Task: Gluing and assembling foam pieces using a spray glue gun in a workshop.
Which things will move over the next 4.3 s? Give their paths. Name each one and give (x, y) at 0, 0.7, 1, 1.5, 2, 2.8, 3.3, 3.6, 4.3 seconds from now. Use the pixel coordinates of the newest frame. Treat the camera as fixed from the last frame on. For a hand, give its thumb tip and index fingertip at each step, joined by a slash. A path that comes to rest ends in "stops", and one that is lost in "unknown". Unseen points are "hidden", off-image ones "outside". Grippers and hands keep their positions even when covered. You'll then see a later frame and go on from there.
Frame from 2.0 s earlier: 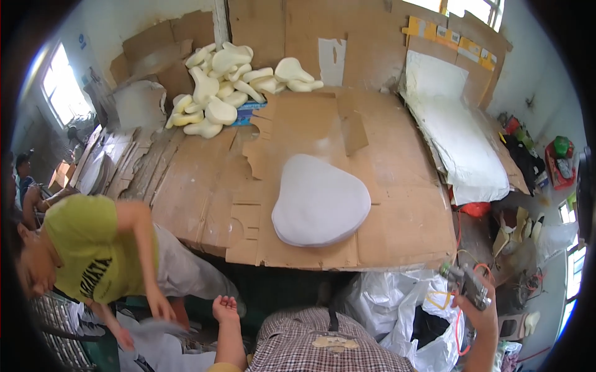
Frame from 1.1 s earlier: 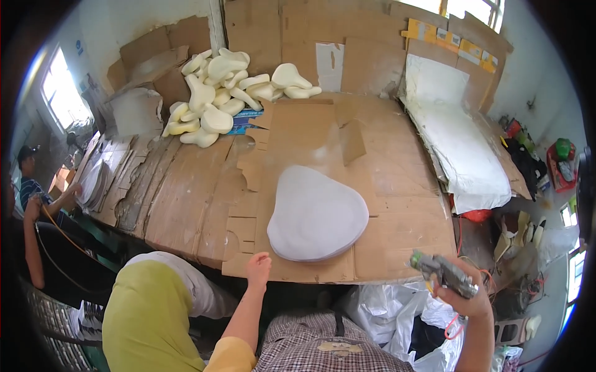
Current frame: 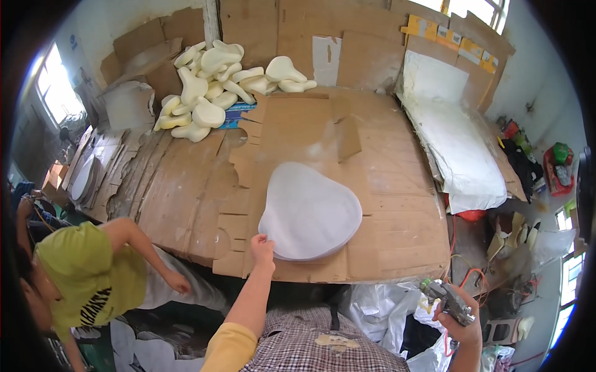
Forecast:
metal spray glue gun: (451, 301) (435, 297) (442, 305) (445, 316) (420, 308) (438, 279) (452, 293) (450, 306) (446, 295)
grey saddle-shaped cover sheet: (308, 213) (303, 207) (217, 245) (184, 280) (143, 242) hidden hidden hidden hidden
left hand: (272, 241)/(267, 235) (273, 223)/(265, 205) (196, 243)/(190, 219) (162, 266)/(155, 245) (141, 308)/(146, 294) (233, 283)/(235, 283) (256, 251)/(255, 247) (272, 245)/(265, 235) (272, 240)/(267, 234)
right hand: (436, 321)/(441, 293) (423, 316)/(426, 286) (431, 322)/(435, 292) (431, 331)/(438, 301) (404, 325)/(409, 295) (420, 295)/(429, 263) (437, 314)/(444, 276) (437, 326)/(437, 296) (433, 315)/(437, 284)

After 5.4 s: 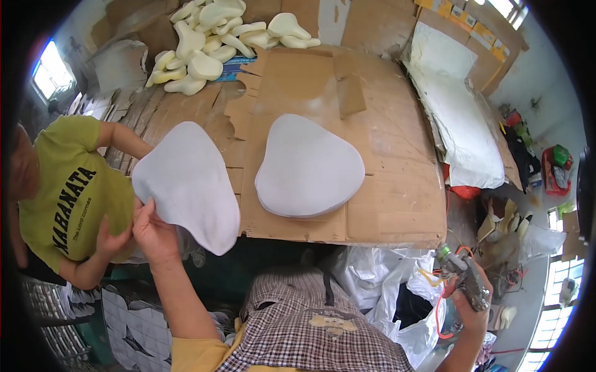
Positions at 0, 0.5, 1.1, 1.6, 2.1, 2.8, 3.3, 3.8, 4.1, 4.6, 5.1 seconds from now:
metal spray glue gun: (468, 276) (442, 271) (443, 266) (455, 239) (459, 265) (462, 273) (465, 274) (468, 281) (435, 267) (463, 260) (457, 261)
grey saddle-shaped cover sheet: (188, 184) (151, 190) hidden hidden hidden hidden hidden hidden hidden hidden hidden
grey saddle-shaped cover sheet: (307, 167) (307, 167) (307, 167) (301, 165) (303, 163) (307, 163) (270, 168) (158, 191) (125, 185) hidden hidden
left hand: (149, 201)/(144, 180) (116, 245)/(121, 226) (223, 233)/(224, 232) (265, 201)/(258, 192) (267, 200)/(263, 195) (278, 197)/(274, 187) (232, 181)/(228, 166) (133, 215)/(126, 199) (107, 252)/(112, 233) (189, 248)/(199, 251) (267, 211)/(258, 200)
right hand: (453, 295)/(463, 261) (424, 290)/(433, 252) (429, 287)/(431, 250) (447, 262)/(449, 223) (441, 291)/(443, 258) (447, 292)/(453, 262) (452, 295)/(460, 259) (458, 297)/(467, 265) (422, 288)/(424, 251) (450, 274)/(457, 246) (449, 277)/(450, 244)

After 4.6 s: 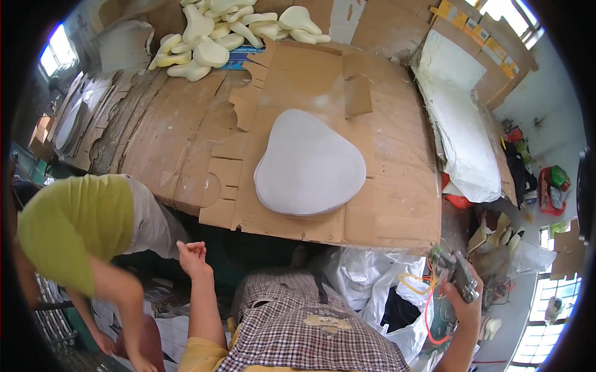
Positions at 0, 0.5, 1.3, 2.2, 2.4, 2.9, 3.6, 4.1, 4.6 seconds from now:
metal spray glue gun: (458, 272) (453, 274) (455, 261) (456, 280) (444, 291) (441, 301) (461, 266) (452, 265) (436, 283)
grey saddle-shaped cover sheet: (308, 164) (305, 164) (307, 162) (281, 159) (191, 174) (145, 188) hidden hidden hidden
left hand: (181, 241)/(191, 246) (263, 208)/(255, 196) (267, 192)/(258, 187) (240, 180)/(234, 163) (165, 186)/(158, 169) (112, 220)/(109, 207) (177, 230)/(186, 228) (261, 199)/(255, 192) (263, 199)/(257, 191)
right hand: (445, 286)/(453, 259) (444, 289)/(448, 256) (440, 280)/(444, 252) (446, 298)/(451, 264) (433, 311)/(438, 274) (430, 321)/(433, 289) (446, 278)/(456, 251) (439, 283)/(443, 251) (425, 302)/(428, 270)

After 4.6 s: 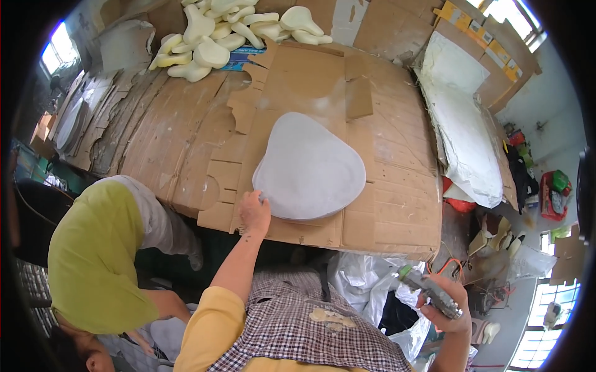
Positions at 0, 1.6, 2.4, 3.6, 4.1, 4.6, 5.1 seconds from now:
metal spray glue gun: (434, 292) (461, 295) (458, 277) (448, 285) (451, 274) (445, 286) (454, 296)
grey saddle-shaped cover sheet: (307, 168) (176, 198) hidden hidden hidden hidden hidden
grey saddle-shaped cover sheet: hidden (310, 171) (310, 171) (312, 168) (317, 168) (321, 164) (171, 195)
left hand: (263, 201)/(258, 194) (152, 200)/(139, 181) (147, 243)/(158, 235) (265, 204)/(259, 195) (267, 198)/(260, 191) (272, 187)/(266, 173) (141, 192)/(136, 177)
right hand: (422, 311)/(426, 279) (445, 311)/(455, 281) (445, 291)/(454, 263) (435, 303)/(442, 272) (437, 289)/(443, 261) (432, 303)/(441, 271) (440, 309)/(451, 280)

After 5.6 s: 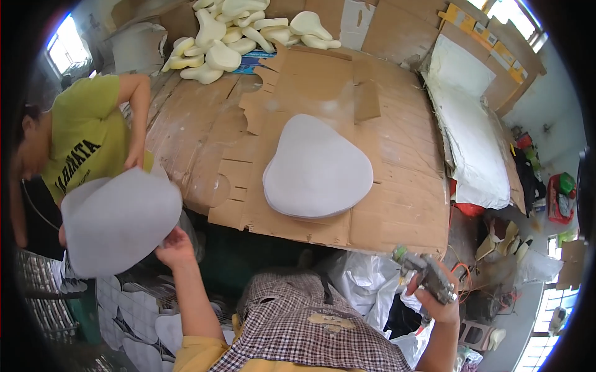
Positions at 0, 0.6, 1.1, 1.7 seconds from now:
metal spray glue gun: (429, 275) (451, 286) (447, 276) (452, 283)
left hand: (152, 240)/(160, 227) (220, 206)/(229, 207) (273, 202)/(268, 193) (276, 198)/(271, 193)
right hand: (416, 294)/(421, 263) (441, 296)/(448, 273) (434, 291)/(440, 265) (437, 298)/(444, 271)

